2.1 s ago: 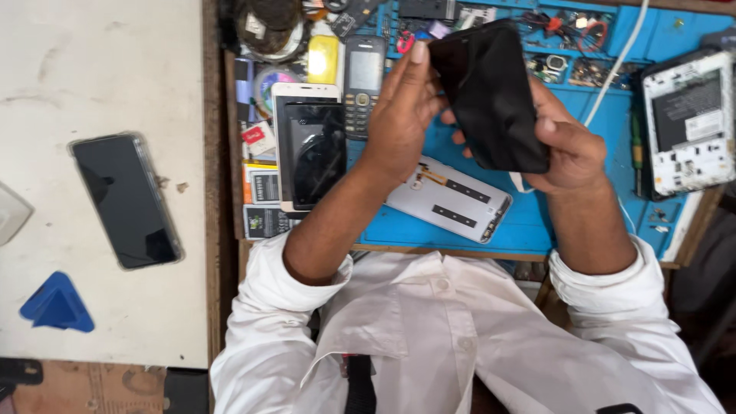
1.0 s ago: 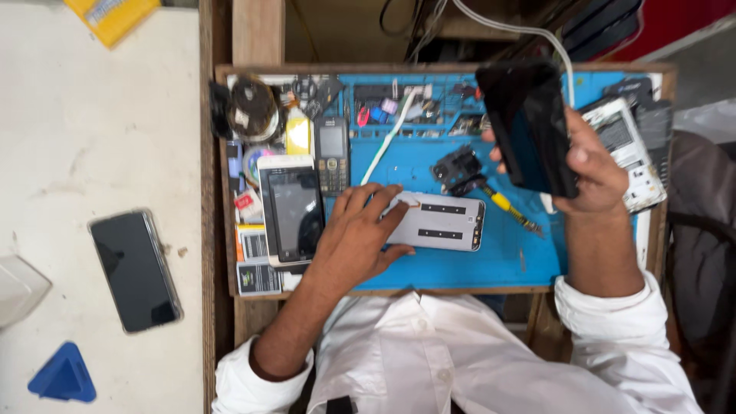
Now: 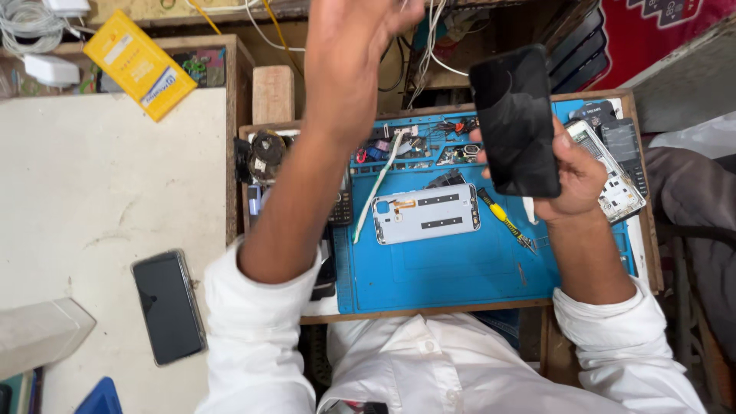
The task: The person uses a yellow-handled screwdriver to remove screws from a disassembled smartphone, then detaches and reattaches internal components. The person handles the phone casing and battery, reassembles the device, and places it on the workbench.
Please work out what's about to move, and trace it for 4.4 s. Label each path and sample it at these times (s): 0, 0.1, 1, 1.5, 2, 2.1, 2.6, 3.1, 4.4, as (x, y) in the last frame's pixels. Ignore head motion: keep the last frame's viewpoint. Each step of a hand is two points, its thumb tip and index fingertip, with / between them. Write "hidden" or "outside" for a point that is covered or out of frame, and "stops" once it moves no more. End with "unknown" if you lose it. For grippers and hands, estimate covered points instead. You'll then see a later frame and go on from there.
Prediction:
black smartphone with exposed battery: (515, 122) (509, 143) (428, 286) (404, 283) (416, 280) stops
yellow-handled screwdriver: (504, 217) (504, 217) (504, 217) (504, 217) (504, 217) (504, 217) (504, 217) (571, 240) (485, 266)
white charging cable: (458, 72) (530, 98) (497, 135) stops
left hand: (392, 20)/(413, 6) (424, 155)/(439, 118) (313, 266)/(262, 226) (203, 314)/(127, 310) (234, 286)/(181, 267) (288, 281)/(233, 246) (331, 249)/(299, 212) (445, 311)/(442, 262) (444, 280)/(442, 260)
right hand: (558, 139)/(502, 104) (544, 161)/(490, 125) (439, 315)/(417, 281) (429, 303)/(416, 273) (491, 244)/(496, 234) (524, 228)/(528, 224) (498, 238)/(506, 211) (539, 235)/(559, 220) (468, 271)/(492, 249)

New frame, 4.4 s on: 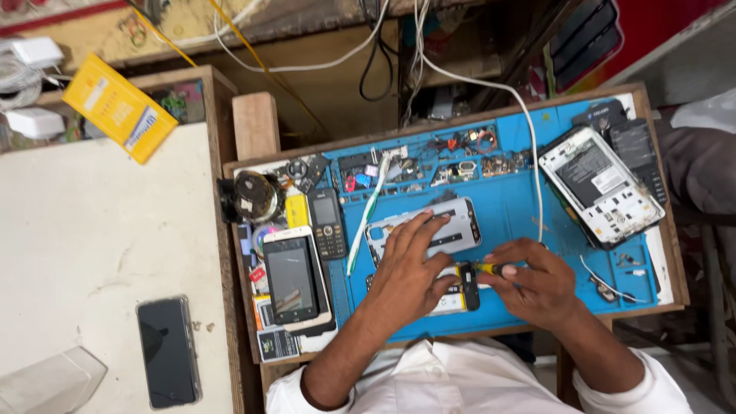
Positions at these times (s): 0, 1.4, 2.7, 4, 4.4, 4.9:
yellow-handled screwdriver: (495, 269) (499, 272) (500, 274) (497, 282) (501, 285) (482, 274)
left hand: (454, 285)/(449, 264) (467, 289)/(466, 264) (449, 253)/(444, 249) (439, 244)/(430, 220) (429, 229)/(417, 216) (454, 282)/(453, 262)
right hand: (477, 275)/(497, 258) (478, 280)/(504, 264) (482, 274)/(502, 248) (481, 276)/(485, 258) (486, 289)/(496, 271) (474, 291)/(485, 264)

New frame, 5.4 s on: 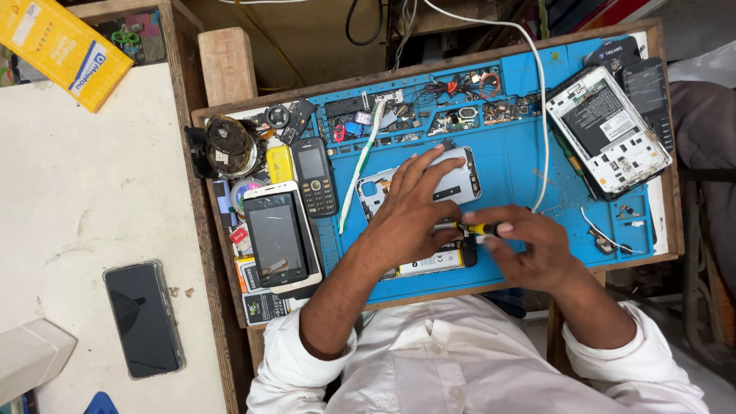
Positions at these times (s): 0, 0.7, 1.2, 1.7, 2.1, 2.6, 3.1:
yellow-handled screwdriver: (483, 229) (525, 220) (505, 225) (499, 229) (483, 248) (479, 245) (470, 249)
left hand: (459, 245)/(456, 227) (448, 215)/(439, 204) (446, 216)/(443, 207) (434, 243)/(458, 227) (440, 241)/(457, 225) (447, 246)/(454, 225) (450, 245)/(455, 224)
right hand: (470, 250)/(493, 224) (514, 228)/(559, 210) (498, 231)/(538, 218) (494, 236)/(522, 213) (480, 256)/(489, 253) (461, 262)/(487, 249) (462, 269)/(478, 255)

